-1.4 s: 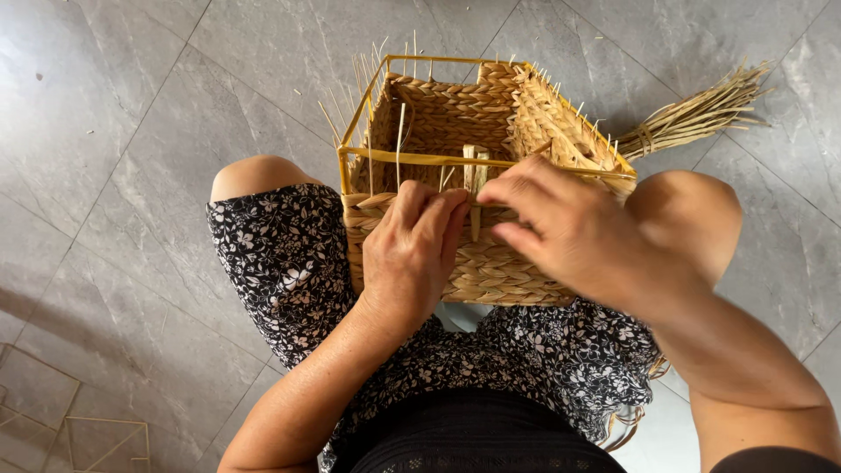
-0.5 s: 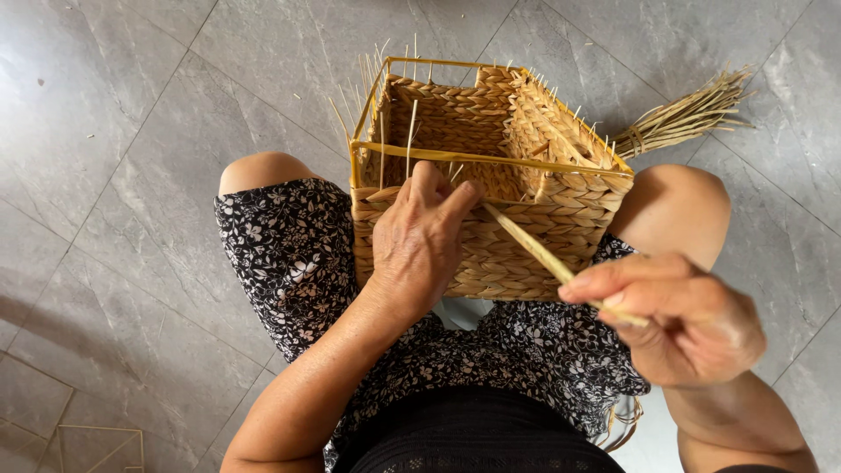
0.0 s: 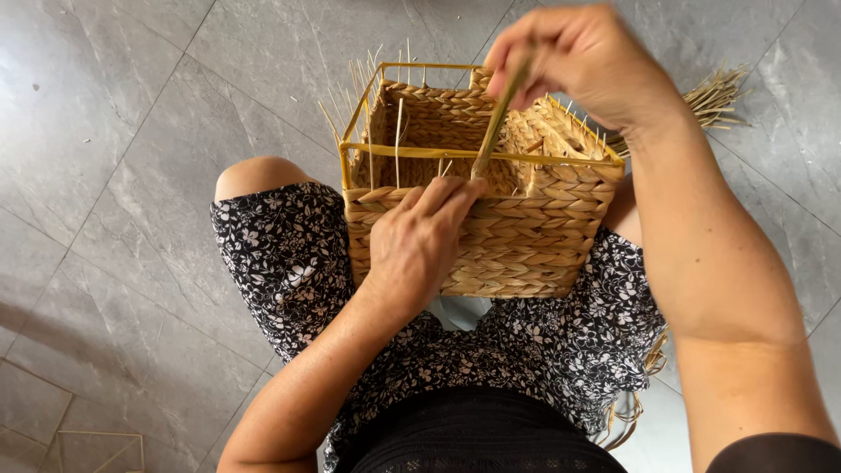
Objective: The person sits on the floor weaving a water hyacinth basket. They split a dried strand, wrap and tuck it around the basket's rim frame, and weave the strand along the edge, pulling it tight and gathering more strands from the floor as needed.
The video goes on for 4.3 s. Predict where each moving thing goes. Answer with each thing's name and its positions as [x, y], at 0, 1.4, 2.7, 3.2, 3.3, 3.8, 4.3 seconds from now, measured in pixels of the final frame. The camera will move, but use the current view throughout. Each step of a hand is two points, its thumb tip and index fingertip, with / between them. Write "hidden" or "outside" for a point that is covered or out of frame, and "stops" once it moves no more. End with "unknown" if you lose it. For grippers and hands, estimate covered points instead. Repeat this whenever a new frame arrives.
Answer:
dried water hyacinth strand: [499, 116] [485, 125] [474, 151] [476, 156] [478, 162] [478, 172] [475, 190]
left hand: [452, 207]/[478, 176] [463, 219]/[470, 190] [458, 227]/[470, 199] [458, 228]/[466, 195] [455, 231]/[467, 198] [478, 219]/[464, 203] [477, 271]/[479, 243]
right hand: [501, 64]/[489, 66] [483, 98]/[469, 39] [471, 123]/[464, 132] [473, 129]/[464, 135] [477, 141]/[466, 146] [474, 179]/[466, 177] [496, 259]/[471, 220]

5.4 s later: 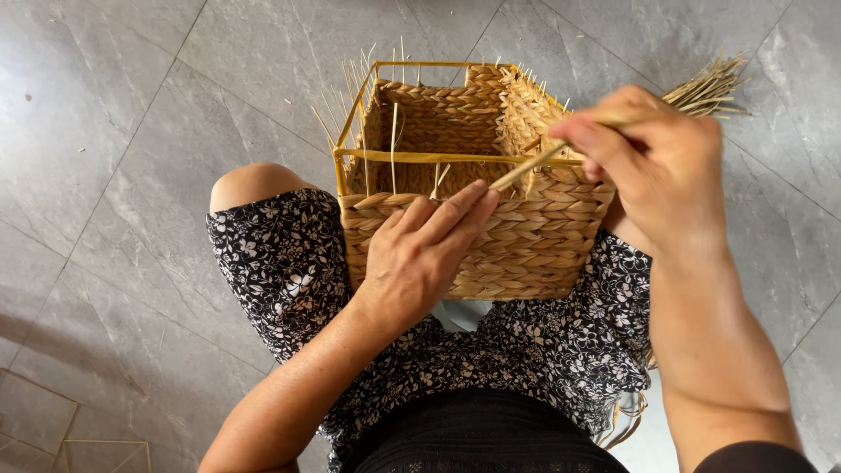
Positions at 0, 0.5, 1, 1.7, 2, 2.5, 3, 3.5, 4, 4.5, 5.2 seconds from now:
dried water hyacinth strand: [541, 156] [487, 159] [496, 115] [490, 144] [488, 154] [487, 164] [489, 189] [485, 195] [516, 246] [526, 133] [486, 138]
left hand: [461, 235]/[487, 195] [466, 206]/[466, 195] [479, 174]/[469, 194] [482, 199]/[473, 198] [487, 204]/[470, 201] [483, 210]/[463, 187] [480, 194]/[480, 188] [482, 184]/[479, 190] [483, 199]/[483, 193] [478, 216]/[498, 181] [489, 188]/[480, 170]
right hand: [576, 135]/[565, 131] [494, 186]/[471, 178] [485, 103]/[474, 77] [498, 121]/[486, 121] [491, 139]/[479, 138] [493, 153]/[480, 154] [487, 179]/[479, 177] [507, 232]/[505, 203] [544, 319]/[551, 309] [562, 68]/[574, 70] [482, 136]/[469, 140]

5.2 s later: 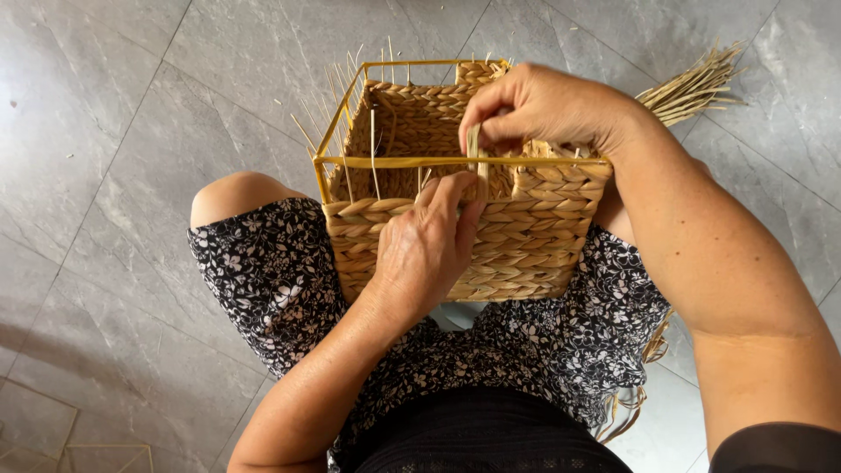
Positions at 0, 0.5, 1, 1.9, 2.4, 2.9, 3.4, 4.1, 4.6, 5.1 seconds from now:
dried water hyacinth strand: [474, 150] [493, 160] [487, 164] [486, 172] [488, 193] [491, 183] [519, 229] [504, 171] [491, 167] [500, 148]
left hand: [478, 202]/[469, 183] [486, 199]/[485, 203] [486, 198]/[482, 202] [487, 216]/[466, 198] [486, 219]/[480, 195] [487, 194]/[485, 198] [487, 196]/[479, 193] [469, 227]/[495, 198] [489, 195]/[493, 183] [500, 191]/[492, 209]
right hand: [470, 148]/[458, 151] [497, 155]/[477, 144] [493, 173]/[474, 170] [494, 160]/[473, 159] [488, 180]/[484, 181] [535, 194]/[535, 172] [541, 268]/[549, 256] [529, 124]/[540, 123] [497, 176]/[474, 175] [496, 137]/[508, 141]

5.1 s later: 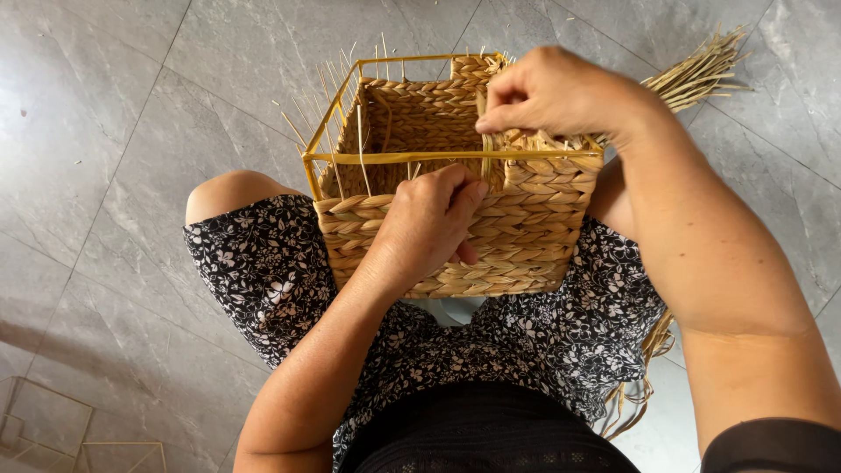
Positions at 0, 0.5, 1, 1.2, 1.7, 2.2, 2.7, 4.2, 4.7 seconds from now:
dried water hyacinth strand: [486, 142] [477, 135] [479, 160] [484, 163] [482, 173] [481, 175] [492, 186] [509, 193] [485, 178]
left hand: [484, 185]/[478, 203] [478, 179]/[475, 194] [487, 187]/[482, 193] [490, 195]/[483, 197] [491, 207]/[476, 202] [490, 206]/[473, 195] [484, 199]/[482, 193] [479, 160]/[478, 153] [458, 195]/[471, 176]
right hand: [481, 131]/[494, 135] [496, 153]/[460, 138] [484, 145]/[472, 138] [491, 146]/[476, 142] [486, 164]/[476, 161] [484, 163]/[471, 163] [495, 172]/[488, 181] [555, 221]/[552, 219] [511, 155]/[513, 157]

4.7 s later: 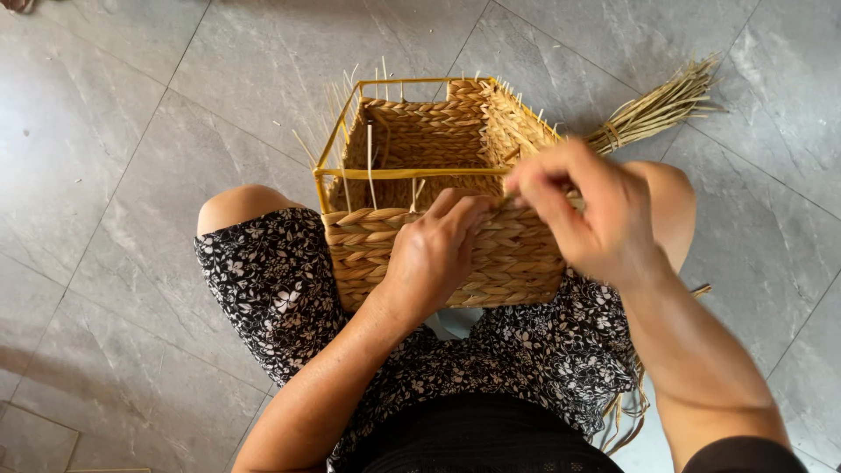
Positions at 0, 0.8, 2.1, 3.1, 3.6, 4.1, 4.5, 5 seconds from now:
woven basket with yellow frame: [444, 197] [450, 187] stops
dried water hyacinth strand: [505, 198] [482, 184] [490, 194] [487, 196] [488, 197] [490, 196] [492, 205] [500, 186]
left hand: [474, 216]/[487, 198] [491, 207]/[478, 196] [484, 222]/[481, 210] [490, 251]/[505, 211] [487, 248]/[503, 214] [490, 250]/[502, 212] [486, 244]/[502, 212] [489, 215]/[496, 188]
right hand: [530, 177]/[531, 179] [483, 182]/[477, 187] [493, 177]/[477, 173] [484, 180]/[472, 181] [483, 184]/[476, 186] [491, 181]/[485, 183] [494, 192]/[489, 198] [549, 127]/[550, 109]

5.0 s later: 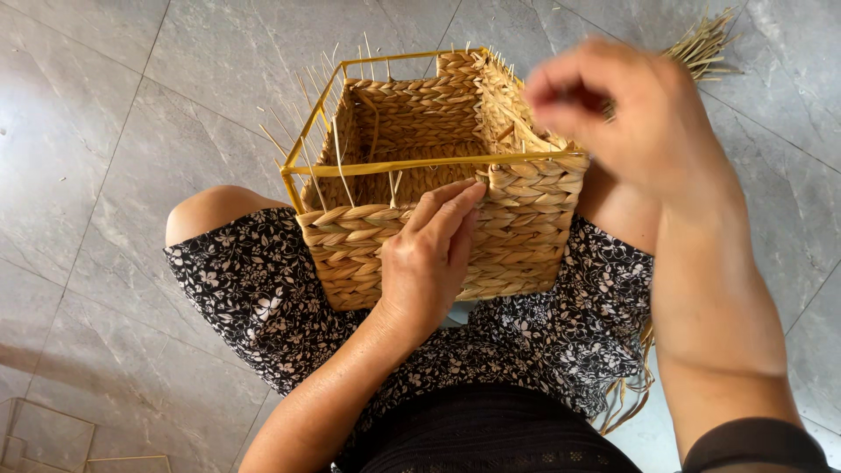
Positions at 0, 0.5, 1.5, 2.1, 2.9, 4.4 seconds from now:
dried water hyacinth strand: [482, 180] [509, 220] [463, 172] [480, 182] [487, 195] [482, 187]
left hand: [471, 211]/[477, 182] [468, 207]/[480, 188] [464, 228]/[477, 187] [474, 201]/[474, 180] [474, 213]/[475, 201] [469, 237]/[493, 199]
right hand: [532, 115]/[533, 94] [530, 247]/[530, 236] [454, 146]/[450, 144] [465, 175]/[471, 179] [493, 189]/[483, 194] [480, 177]/[470, 186]

